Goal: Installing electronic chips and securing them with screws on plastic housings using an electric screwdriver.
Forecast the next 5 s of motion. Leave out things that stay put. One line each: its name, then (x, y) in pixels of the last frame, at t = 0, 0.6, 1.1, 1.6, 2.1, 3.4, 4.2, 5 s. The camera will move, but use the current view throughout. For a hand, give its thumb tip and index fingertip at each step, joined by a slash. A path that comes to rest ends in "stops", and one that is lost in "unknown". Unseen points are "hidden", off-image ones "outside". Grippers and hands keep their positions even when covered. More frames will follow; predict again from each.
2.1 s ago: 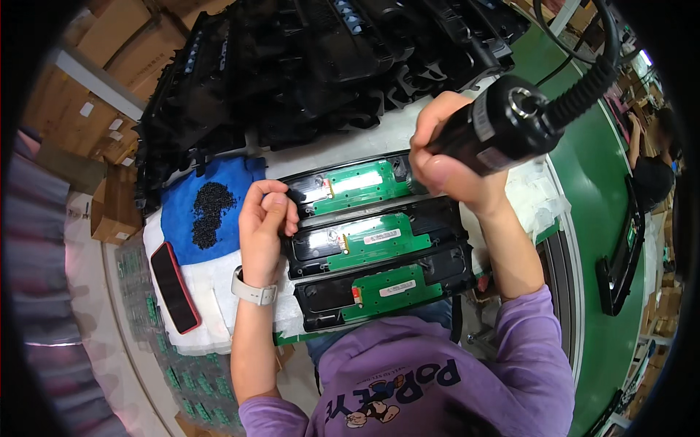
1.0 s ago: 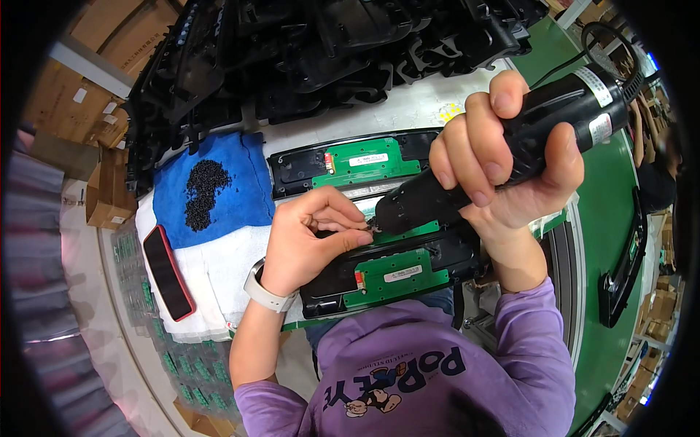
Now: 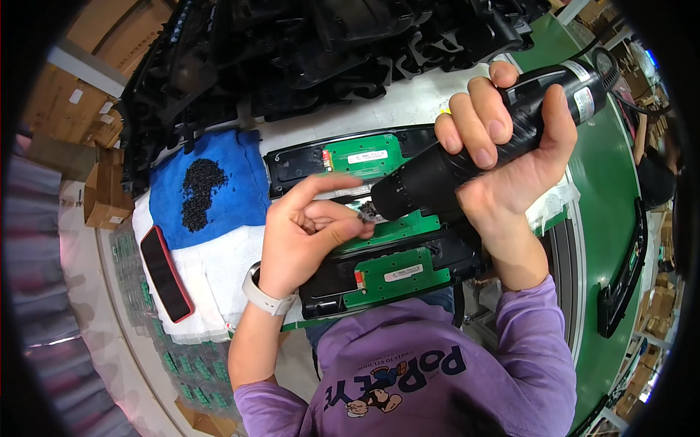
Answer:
black electric screwdriver: (492, 140) (515, 123) (503, 156) (529, 143) (531, 136) (512, 163) (485, 126) (489, 132)
handful of small black screws: hidden hidden hidden hidden hidden (362, 221) hidden (306, 210)
left hand: (364, 230)/(353, 190) (380, 253)/(383, 220) (382, 252)/(384, 220) (210, 183)/(203, 182) (224, 165)/(233, 158) (354, 225)/(360, 218) (329, 190)/(341, 207) (344, 201)/(349, 203)
right hand: (557, 86)/(511, 63) (463, 156)/(444, 117) (431, 204)/(439, 154) (581, 156)/(527, 105) (560, 159)/(505, 107) (607, 186)/(519, 111) (432, 159)/(407, 117) (499, 154)/(423, 103)

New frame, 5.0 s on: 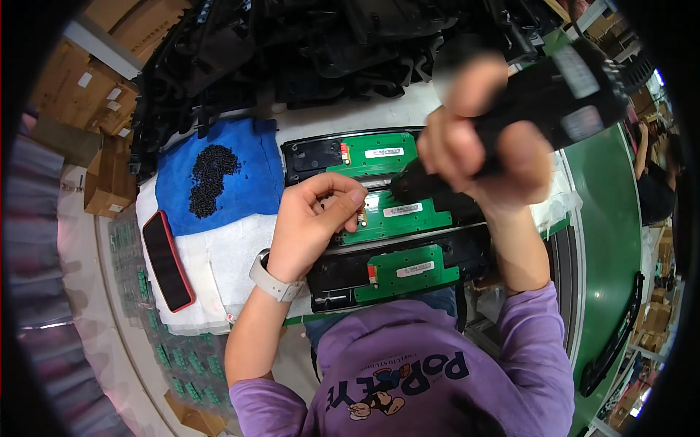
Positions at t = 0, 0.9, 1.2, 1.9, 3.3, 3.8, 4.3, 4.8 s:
black electric screwdriver: (514, 122) (507, 138) (543, 147) (535, 164) (563, 142) (557, 139) (502, 105) (440, 127)
handful of small black screws: (322, 200) (326, 207) (296, 172) hidden hidden hidden hidden hidden
left hand: (360, 193)/(364, 195) (370, 216)/(370, 206) (300, 163)/(317, 150) (329, 168)/(345, 178) (352, 206)/(349, 210) (354, 208)/(351, 212) (261, 172)/(266, 159) (293, 162)/(307, 163)
right hand: (524, 140)/(455, 95) (556, 83)/(516, 71) (517, 187)/(487, 150) (454, 227)/(456, 182) (559, 136)/(519, 110) (561, 123)/(518, 101) (462, 123)/(428, 103) (364, 178)/(355, 125)

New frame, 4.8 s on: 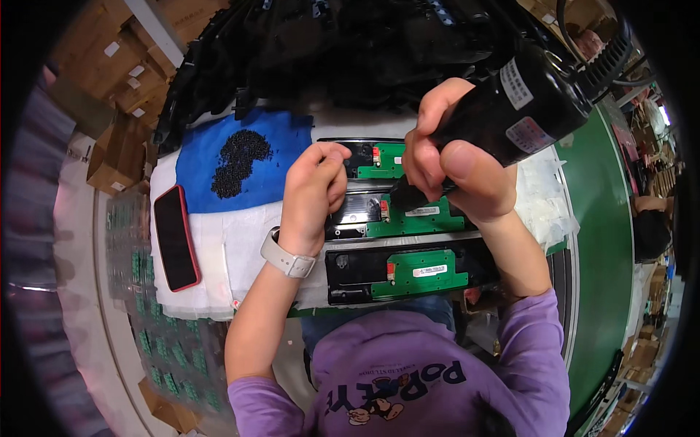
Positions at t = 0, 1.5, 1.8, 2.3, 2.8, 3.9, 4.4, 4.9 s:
black electric screwdriver: (494, 126) (530, 134) (525, 135) (522, 144) (502, 164) (530, 150) (534, 168) (512, 201)
left hand: (337, 153)/(349, 156) (390, 195)/(393, 186) (392, 203)/(395, 193) (352, 158)/(364, 151) (359, 158)/(369, 168) (393, 203)/(389, 200) (347, 150)/(366, 153) (363, 166)/(376, 161)
right hand: (444, 150)/(424, 118) (592, 122)/(548, 87) (577, 101)/(544, 82) (477, 185)/(464, 146) (434, 213)/(438, 171) (600, 146)/(551, 104) (544, 211)/(488, 153) (477, 271)/(454, 202)

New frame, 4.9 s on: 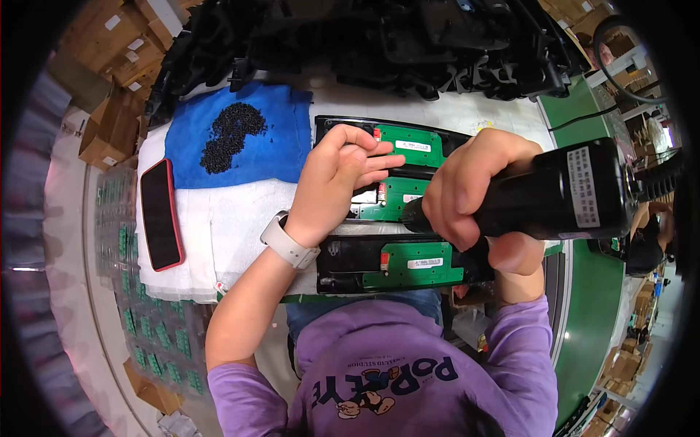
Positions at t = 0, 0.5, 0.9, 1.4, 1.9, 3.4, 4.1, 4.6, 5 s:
black electric screwdriver: (530, 199) (520, 223) (553, 153) (551, 154) (548, 154) (557, 246) (574, 180) (557, 171) (543, 157)
left hand: (362, 148)/(377, 144) (351, 150)/(364, 147) (362, 146)/(371, 157) (392, 172)/(386, 178) (391, 182)/(383, 182) (374, 157)/(390, 163) (393, 185)/(391, 170) (391, 201)/(384, 195) (387, 193)/(386, 185)
right hand: (489, 273)/(465, 193) (474, 275)/(458, 209) (620, 162)/(581, 113) (625, 157)/(590, 110) (626, 161)/(591, 110) (515, 304)/(516, 236) (637, 207)/(604, 150) (632, 185)/(598, 131) (626, 152)/(585, 104)

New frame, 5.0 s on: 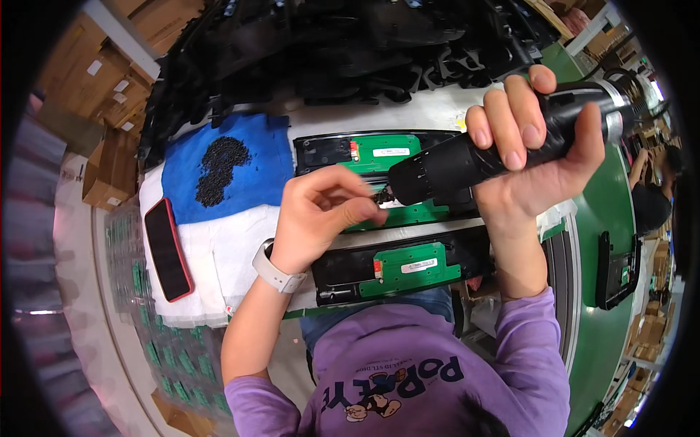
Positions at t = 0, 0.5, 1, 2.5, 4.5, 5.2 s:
black electric screwdriver: (512, 140) (433, 172) (391, 193) (549, 154) (569, 171) (565, 197)
left hand: (371, 201)/(370, 192) (358, 197)/(357, 184) (351, 197)/(350, 185) (360, 170)/(369, 179) (373, 184)/(373, 184) (368, 186)/(368, 176)
right hand: (602, 114)/(546, 74) (368, 239)/(353, 183) (326, 282)/(331, 216) (626, 170)/(594, 115) (576, 192)/(541, 152) (523, 216)/(519, 184)

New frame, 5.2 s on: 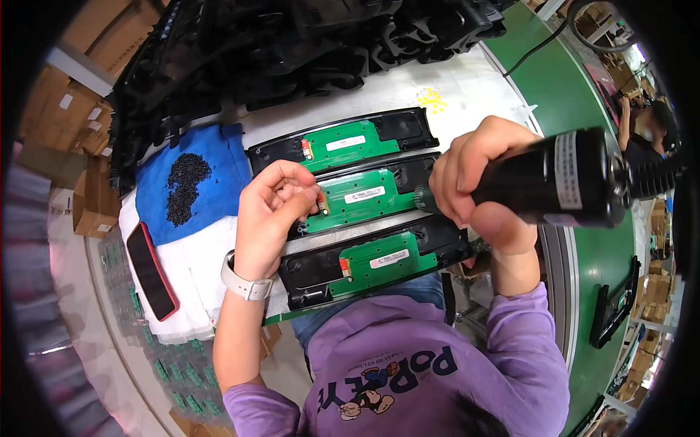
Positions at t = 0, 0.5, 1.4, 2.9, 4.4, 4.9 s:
black electric screwdriver: (530, 184) (511, 161) (496, 160) (525, 232) (513, 164) (505, 160)
left hand: (314, 190)/(313, 179) (338, 211)/(347, 199) (345, 226)/(351, 208) (336, 179)/(346, 185) (366, 200)/(366, 198) (368, 215)/(365, 199)
right hand: (468, 218)/(470, 172) (625, 178)/(567, 98) (599, 128)/(539, 83) (497, 290)/(488, 208) (623, 171)/(583, 107) (605, 136)/(554, 88)

